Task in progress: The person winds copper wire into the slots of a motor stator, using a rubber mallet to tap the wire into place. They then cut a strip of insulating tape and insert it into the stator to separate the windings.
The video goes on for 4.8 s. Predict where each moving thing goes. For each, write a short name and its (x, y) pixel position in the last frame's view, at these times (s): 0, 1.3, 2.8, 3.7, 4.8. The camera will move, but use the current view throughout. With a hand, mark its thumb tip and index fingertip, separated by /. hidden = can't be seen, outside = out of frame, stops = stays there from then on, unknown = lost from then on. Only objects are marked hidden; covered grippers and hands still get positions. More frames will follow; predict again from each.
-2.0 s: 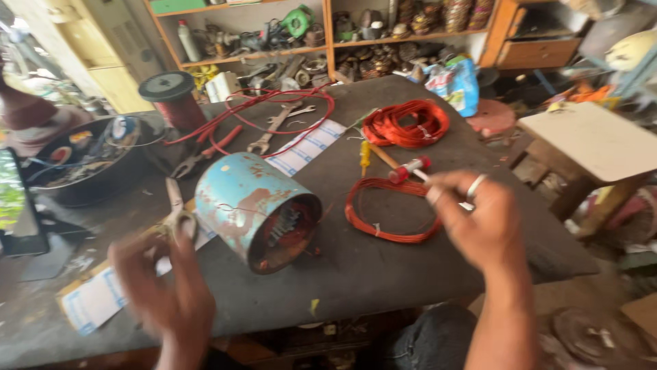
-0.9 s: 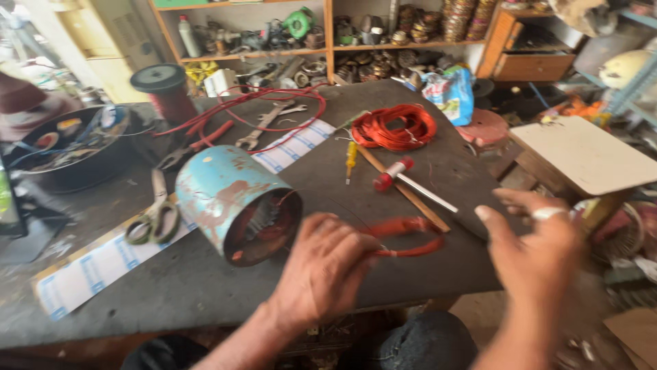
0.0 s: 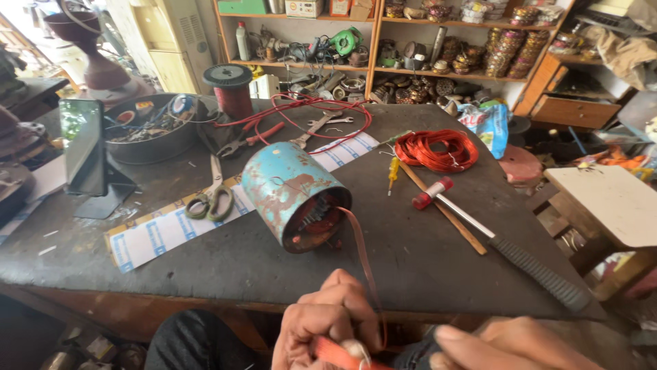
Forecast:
small copper wire coil: (347, 351) outside (379, 229) (359, 251) (351, 272)
left hand: (357, 354)/(341, 348) (286, 361)/(265, 369) (362, 176)/(367, 210) (280, 202)/(301, 240) (279, 220)/(331, 230)
right hand: (450, 362)/(435, 329) (527, 242)/(532, 225) (386, 290)/(395, 254) (446, 196)/(388, 223) (467, 223)/(353, 241)

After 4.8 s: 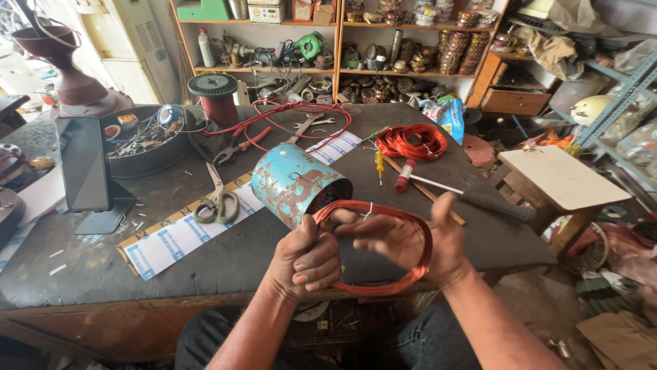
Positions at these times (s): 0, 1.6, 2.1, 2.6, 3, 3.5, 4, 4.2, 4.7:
small copper wire coil: (372, 248) (364, 243) (388, 204) (400, 237) (402, 251) (406, 255) (409, 258) (410, 262) (408, 264)
left hand: (305, 213)/(349, 216) (352, 223)/(370, 223) (368, 238)/(381, 233) (362, 208)/(368, 224) (364, 214)/(371, 231) (363, 205)/(371, 222) (367, 202)/(371, 219) (369, 205)/(372, 224) (371, 198)/(377, 219)
right hand: (456, 196)/(366, 224) (375, 317)/(364, 268) (392, 273)/(389, 245) unknown

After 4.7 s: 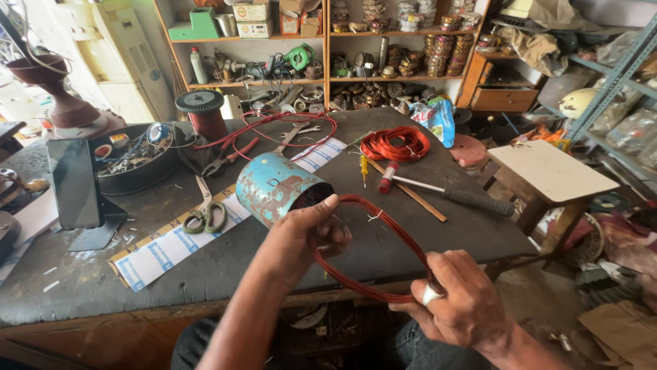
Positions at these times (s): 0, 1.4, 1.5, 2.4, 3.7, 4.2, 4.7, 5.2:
small copper wire coil: (372, 250) (358, 258) (358, 255) (348, 245) (343, 253) (328, 224) (338, 214) (312, 212)
left hand: (333, 189)/(342, 210) (310, 186)/(336, 204) (307, 185)/(331, 205) (302, 205)/(336, 219) (293, 209)/(326, 223) (275, 192)/(306, 198) (274, 194)/(288, 185) (249, 160)/(265, 184)
right hand: (394, 310)/(425, 288) (370, 315)/(397, 297) (363, 312)/(392, 294) (375, 270)/(381, 239) (394, 255)/(388, 263) (311, 261)/(320, 221) (338, 246)/(328, 224) (352, 245)/(334, 223)

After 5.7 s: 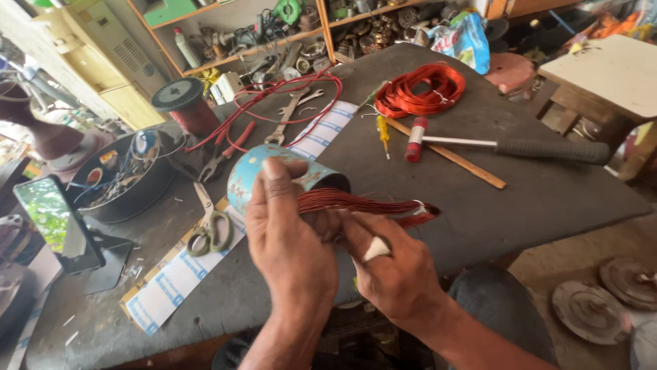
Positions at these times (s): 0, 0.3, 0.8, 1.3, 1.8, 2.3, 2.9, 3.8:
small copper wire coil: (354, 209) (346, 214) (346, 208) (373, 204) (399, 206) (364, 234) (356, 243) (355, 241)
blue motor stator: (287, 187) (287, 187) (287, 187) (287, 187) (300, 198) (273, 217) (272, 224) (265, 233)
left hand: (266, 171)/(300, 177) (250, 163)/(280, 168) (269, 164)/(285, 169) (301, 161)/(310, 168) (234, 172)/(247, 189) (206, 221)/(229, 227) (194, 176)/(253, 189) (182, 188)/(249, 196)
right hand: (354, 247)/(341, 217) (374, 249)/(347, 219) (354, 236)/(341, 215) (366, 233)/(353, 217) (396, 230)/(384, 220) (335, 252)/(328, 240) (325, 262)/(322, 252) (329, 270)/(317, 243)

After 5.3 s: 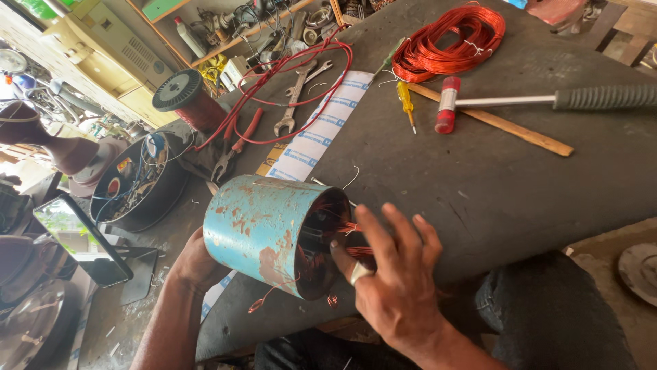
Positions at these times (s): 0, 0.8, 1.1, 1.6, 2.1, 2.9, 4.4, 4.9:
small copper wire coil: (354, 236) (339, 229) (333, 235) hidden hidden (333, 234) hidden hidden
blue motor stator: (275, 235) (268, 237) (257, 242) (257, 235) (255, 234) (264, 233) (261, 238) (258, 241)
left hand: (235, 230)/(249, 214) (233, 239)/(231, 215) (231, 247)/(227, 218) (227, 242)/(218, 220) (238, 246)/(235, 223) (239, 237)/(235, 217) (239, 243)/(233, 221) (241, 247)/(234, 220)
right hand: (348, 262)/(341, 251) (339, 254)/(334, 246) (341, 263)/(330, 250) (327, 259)/(324, 248) (324, 269)/(320, 246) (336, 266)/(320, 247) (333, 254)/(321, 233) (332, 254)/(317, 233)

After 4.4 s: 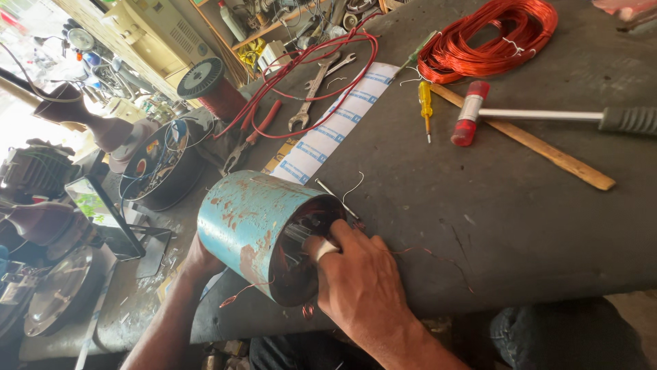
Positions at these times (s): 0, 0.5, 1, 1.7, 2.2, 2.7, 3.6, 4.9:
blue motor stator: (270, 236) (268, 238) (270, 236) (278, 234) (281, 228) (277, 231) (274, 244) (285, 228)
left hand: (247, 240)/(243, 218) (250, 243)/(246, 216) (248, 246)/(253, 228) (254, 244)/(256, 223) (259, 240)/(259, 220) (255, 241)/(254, 220) (253, 247)/(249, 220) (257, 242)/(261, 222)

